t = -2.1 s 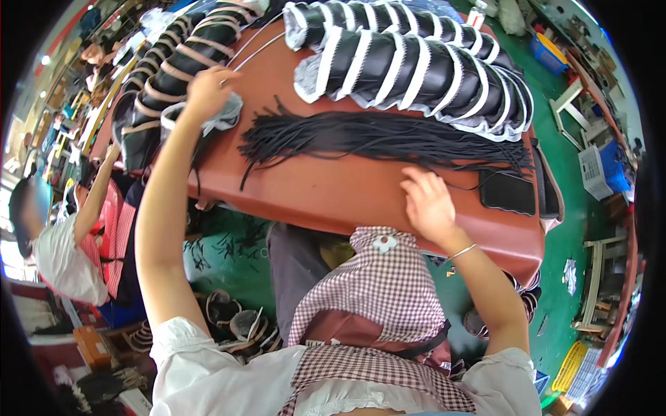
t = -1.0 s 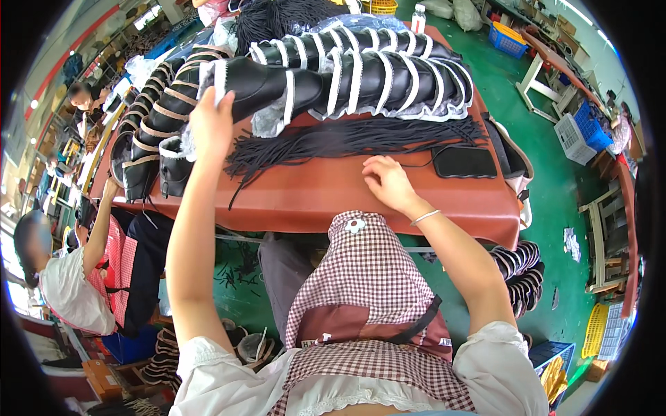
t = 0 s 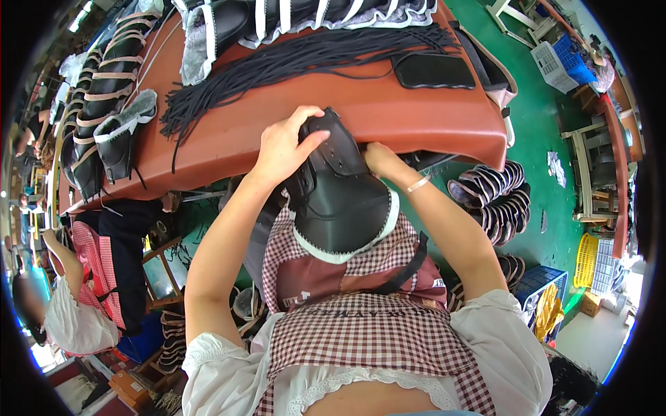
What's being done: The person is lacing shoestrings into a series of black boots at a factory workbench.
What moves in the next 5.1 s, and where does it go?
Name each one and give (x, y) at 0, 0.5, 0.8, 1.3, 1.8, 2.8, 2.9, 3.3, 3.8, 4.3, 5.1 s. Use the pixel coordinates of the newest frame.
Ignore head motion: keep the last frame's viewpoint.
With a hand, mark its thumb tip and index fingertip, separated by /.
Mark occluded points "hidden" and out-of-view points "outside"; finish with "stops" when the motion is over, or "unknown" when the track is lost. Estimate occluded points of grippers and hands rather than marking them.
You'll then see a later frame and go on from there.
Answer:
black shoelace: hidden (275, 79) (299, 146) (342, 170) (338, 172) (351, 173) (366, 183) (311, 178) (322, 178) (301, 188) (306, 186)
left hand: (323, 133)/(318, 115) (272, 82)/(273, 79) (259, 154)/(259, 145) (234, 243)/(233, 241) (319, 182)/(320, 176) (218, 97)/(216, 79) (301, 144)/(310, 120) (159, 220)/(161, 218) (172, 230)/(177, 221) (291, 199)/(292, 190) (300, 192)/(296, 192)
right hand: (359, 155)/(353, 155) (365, 136)/(362, 128) (334, 146)/(333, 141) (435, 113)/(432, 112) (348, 173)/(349, 168) (393, 178)/(389, 174) (387, 201)/(386, 192) (321, 139)/(325, 132) (255, 16)/(254, 28) (318, 180)/(317, 176) (316, 184)/(318, 181)

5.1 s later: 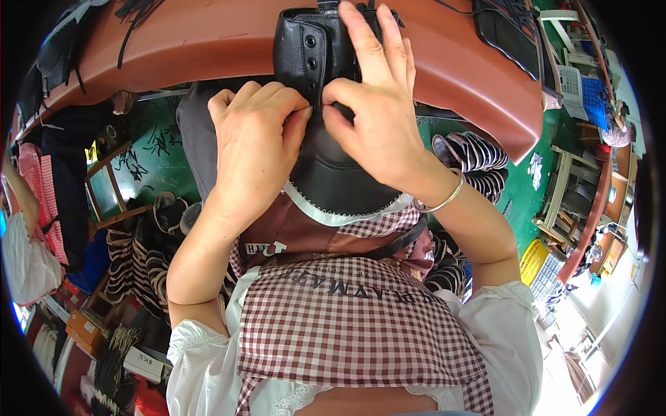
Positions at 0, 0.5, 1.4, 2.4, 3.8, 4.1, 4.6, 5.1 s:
black shoelace: (314, 109) (328, 103) (358, 89) (338, 100) (358, 92) (364, 90) (300, 98) (308, 80)
left hand: (301, 115)/(296, 114) (335, 122)/(331, 99) (275, 32)/(279, 11) (177, 116)/(174, 111) (332, 81)/(346, 75) (188, 174)/(179, 145) (258, 82)/(262, 65) (291, 75)/(290, 68)

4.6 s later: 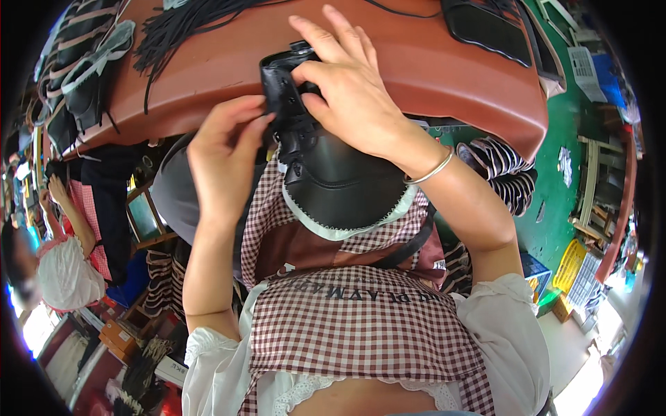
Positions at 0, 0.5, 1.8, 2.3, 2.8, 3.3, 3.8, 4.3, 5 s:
black shoelace: (291, 130) (295, 114) (338, 100) (309, 115) (314, 93) (289, 104) (294, 120) (315, 112) (297, 135)
left hand: (255, 121)/(256, 107) (282, 111)/(280, 105) (317, 87)/(325, 74) (111, 150)/(108, 143) (308, 94)/(290, 72) (287, 111)/(273, 85) (228, 114)/(229, 85) (299, 137)/(292, 125) (104, 213)/(96, 192)
right hand: (305, 94)/(298, 87) (314, 60)/(318, 53) (348, 80)/(355, 77) (412, 55)/(415, 50) (297, 47)/(297, 43) (295, 96)/(300, 94) (303, 80)/(295, 74) (384, 58)/(378, 46) (307, 107)/(313, 105)

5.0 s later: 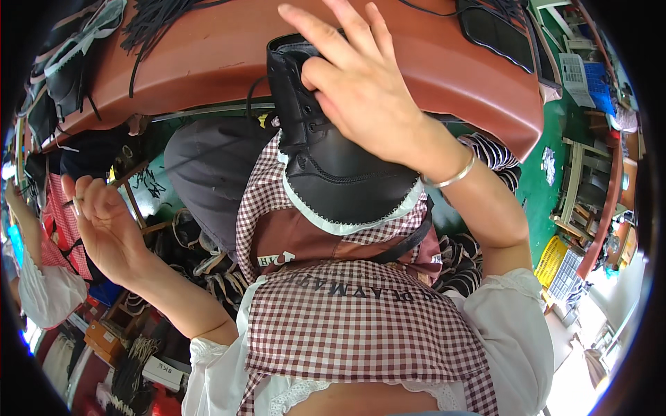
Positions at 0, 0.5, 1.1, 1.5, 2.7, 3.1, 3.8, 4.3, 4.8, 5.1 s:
black boot upper with white fur lining: (338, 137) (339, 138) (338, 135) (337, 134) (343, 131) (352, 132) (362, 130) stops
black shoelace: (300, 123) (293, 112) (306, 110) (307, 111) hidden (334, 97) (361, 92) stops
left hand: (86, 209)/(76, 185) (273, 125)/(272, 115) (291, 124)/(291, 114) (291, 125)/(291, 117) (299, 118)/(297, 110) (293, 90)/(306, 76) (325, 88)/(330, 81) (329, 93)/(339, 82) (328, 93)/(338, 81) unknown
right hand: (320, 94)/(327, 92) (326, 109)/(332, 105) (319, 107)/(321, 103) (321, 108)/(323, 102) unknown

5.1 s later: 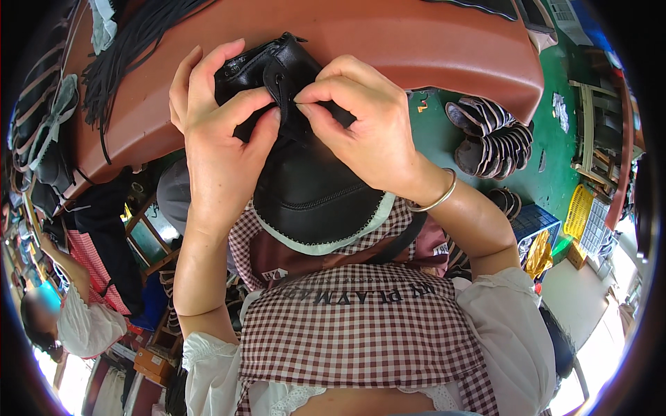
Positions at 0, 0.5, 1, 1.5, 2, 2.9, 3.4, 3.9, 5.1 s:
black boot upper with white fur lining: (307, 148) (308, 149) (308, 147) (306, 148) (288, 155) (281, 155) stops
black shoelace: (291, 109) (292, 110) (291, 109) (274, 120) (258, 126) (248, 133) (249, 133) (247, 133) (275, 109)
right hand: (309, 109)/(311, 104) (306, 103)/(309, 98) (302, 95)/(305, 90) (314, 96)/(317, 78) (290, 83)/(291, 77) (242, 97)/(236, 90) stops

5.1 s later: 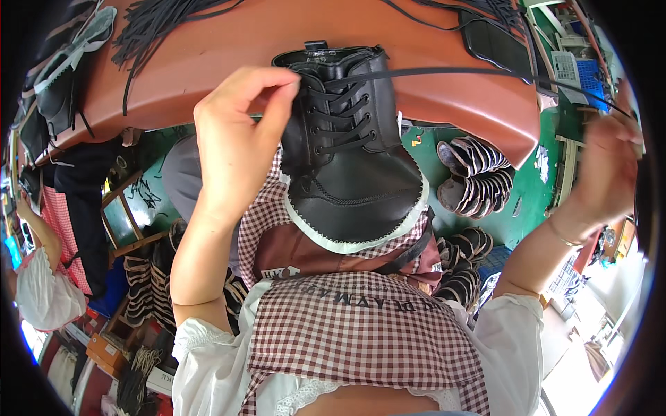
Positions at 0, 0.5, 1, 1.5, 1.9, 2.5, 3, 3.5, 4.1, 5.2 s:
black boot upper with white fur lining: (349, 151) (356, 151) (359, 150) (366, 150) (372, 149) (359, 158) hidden (73, 28) hidden hidden
black shoelace: (341, 109) (335, 110) (359, 114) (362, 112) (353, 111) (328, 117) (53, 131) hidden hidden hidden
black boot upper with white fur lining: (62, 81) (62, 81) (62, 81) (62, 81) (62, 81) (62, 81) (62, 81) (62, 81) (65, 98) hidden
left hand: (302, 94)/(298, 78) (306, 47)/(316, 28) (344, 98)/(354, 88) (349, 92)/(355, 85) (344, 89)/(350, 74) (265, 98)/(255, 96) unknown

